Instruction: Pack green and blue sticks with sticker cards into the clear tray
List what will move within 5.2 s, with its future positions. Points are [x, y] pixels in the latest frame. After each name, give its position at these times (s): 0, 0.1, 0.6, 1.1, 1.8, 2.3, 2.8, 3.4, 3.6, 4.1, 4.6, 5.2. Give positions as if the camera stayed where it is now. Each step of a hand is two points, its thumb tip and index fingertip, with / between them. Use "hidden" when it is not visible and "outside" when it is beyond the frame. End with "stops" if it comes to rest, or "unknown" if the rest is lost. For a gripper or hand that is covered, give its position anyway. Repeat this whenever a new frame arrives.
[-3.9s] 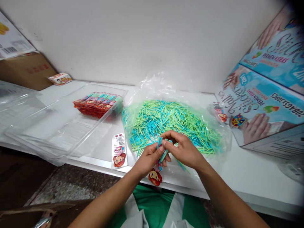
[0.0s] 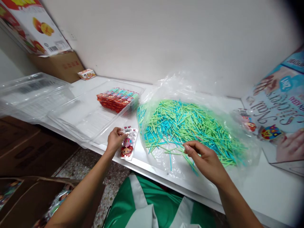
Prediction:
cartoon girl sticker packet: [128, 143] [128, 142] [128, 136] [163, 185] [159, 183] [157, 182] [157, 182] [157, 181] [157, 181] [158, 179] [169, 168] [175, 162]
small bunch of blue and green sticks: hidden hidden hidden hidden hidden hidden [172, 132] [181, 137] [182, 145] [185, 151] [190, 149] [192, 149]
left hand: [127, 134]/[124, 133] [127, 133]/[125, 135] [123, 131]/[123, 126] [162, 184]/[163, 185] unknown
right hand: [186, 147]/[184, 148] [185, 147]/[183, 148] [189, 155]/[188, 155] [182, 153]/[181, 155] [170, 156]/[169, 151] [174, 146]/[170, 143] [173, 135]/[171, 135] [180, 135]/[178, 138] [180, 147]/[178, 145] [182, 152]/[179, 151] [187, 150]/[183, 151] [189, 152]/[191, 157]

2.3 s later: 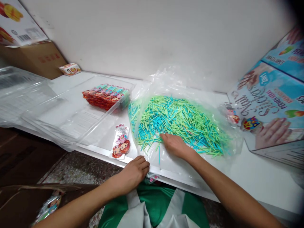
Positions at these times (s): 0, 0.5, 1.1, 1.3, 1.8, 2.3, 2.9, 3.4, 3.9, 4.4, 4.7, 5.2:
cartoon girl sticker packet: [150, 179] [150, 178] [150, 177] [150, 177] [152, 176] [162, 164] [168, 157] [167, 158] [164, 150] [169, 150] [172, 154] [161, 168]
small bunch of blue and green sticks: hidden [164, 128] [172, 133] [174, 140] [177, 146] [181, 143] [182, 144] [183, 143] [176, 148] [174, 147] [173, 145] [171, 142]
right hand: [166, 141]/[162, 139] [165, 131]/[163, 131] [171, 130]/[170, 133] [172, 142]/[170, 141] [173, 147]/[171, 146] [178, 144]/[175, 146] [180, 146]/[182, 151] [181, 146]/[183, 150] [180, 156]/[180, 155] [183, 155]/[170, 139] [175, 151]/[166, 134] [176, 140]/[173, 143]

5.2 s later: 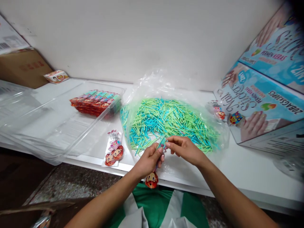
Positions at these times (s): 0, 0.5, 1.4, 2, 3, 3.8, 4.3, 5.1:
cartoon girl sticker packet: [154, 171] [157, 171] [159, 170] [160, 171] [160, 172] [155, 145] [147, 142] [73, 92]
small bunch of blue and green sticks: [162, 144] [163, 145] [163, 147] [164, 149] [166, 151] [155, 143] [147, 138] [76, 86]
left hand: [164, 148]/[164, 155] [165, 147]/[166, 154] [165, 147]/[166, 154] [166, 147]/[168, 153] [166, 148]/[170, 153] [155, 149]/[154, 132] [149, 143]/[151, 141] [76, 89]/[67, 86]
right hand: [167, 142]/[164, 144] [168, 143]/[167, 141] [166, 143]/[165, 141] [167, 143]/[165, 140] [166, 142]/[166, 144] [164, 140]/[160, 140] [155, 133]/[152, 133] [163, 129]/[163, 130]

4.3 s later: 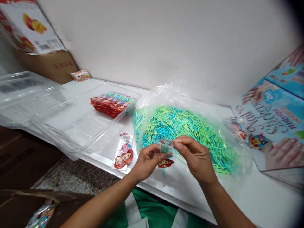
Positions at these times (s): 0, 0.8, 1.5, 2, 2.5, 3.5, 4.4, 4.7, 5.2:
cartoon girl sticker packet: [166, 154] [96, 92] [102, 98] hidden hidden hidden hidden hidden hidden
cartoon girl sticker packet: [126, 150] [126, 150] [126, 150] [126, 150] [125, 149] [156, 180] [135, 180] stops
small bunch of blue and green sticks: [165, 149] [99, 86] [107, 94] hidden hidden hidden hidden hidden hidden
left hand: [167, 155]/[168, 152] [99, 89]/[92, 85] [103, 97]/[105, 95] [110, 98]/[112, 98] [122, 144]/[117, 144] [159, 164]/[156, 160] [149, 184]/[149, 186] stops
right hand: [175, 146]/[173, 146] [180, 141]/[178, 141] [175, 139]/[174, 139] [172, 141]/[171, 141] [180, 156]/[176, 154] [162, 172]/[160, 178] [162, 153]/[164, 152] [161, 160]/[162, 160] [162, 158]/[160, 157]

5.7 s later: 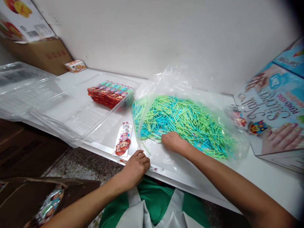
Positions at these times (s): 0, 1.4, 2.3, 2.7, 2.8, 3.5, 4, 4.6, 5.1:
cartoon girl sticker packet: [137, 165] [137, 165] [137, 165] [137, 165] [137, 166] [155, 157] [157, 155] [157, 159] [158, 161]
small bunch of mostly green sticks: [162, 136] [177, 134] [174, 143] [173, 144] [174, 145] [178, 145] [181, 145] [183, 143] [178, 151]
left hand: [147, 168]/[149, 170] [147, 168]/[150, 169] [148, 169]/[152, 169] [149, 168]/[152, 169] [148, 168]/[152, 169] [159, 159]/[161, 161] [166, 150]/[164, 152] [166, 148]/[163, 148] [167, 148]/[168, 150]
right hand: [165, 142]/[165, 143] [175, 135]/[173, 135] [170, 145]/[167, 145] [170, 145]/[167, 144] [171, 144]/[167, 143] [175, 146]/[173, 151] [178, 145]/[172, 146] [179, 143]/[172, 140] [176, 153]/[173, 155]

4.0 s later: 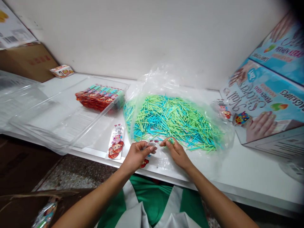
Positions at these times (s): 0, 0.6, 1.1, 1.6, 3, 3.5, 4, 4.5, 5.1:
cartoon girl sticker packet: [148, 154] [149, 158] [150, 160] [152, 163] [160, 156] [155, 171] [156, 168] [157, 168] [158, 171]
small bunch of mostly green sticks: [171, 141] [173, 139] [170, 148] [166, 145] [162, 155] [163, 155] [160, 144] [161, 147] [162, 149]
left hand: [157, 147]/[155, 150] [156, 145]/[154, 146] [157, 146]/[159, 148] [162, 151]/[164, 153] [157, 160]/[162, 156] [172, 159]/[168, 164] [165, 149]/[168, 154] [165, 149]/[165, 155] [165, 150]/[167, 158]
right hand: [168, 141]/[163, 143] [169, 140]/[163, 138] [167, 150]/[165, 152] [166, 149]/[166, 152] [174, 157]/[156, 141] [158, 140]/[159, 146] [165, 144]/[164, 148] [165, 145]/[164, 143] [165, 144]/[162, 142]

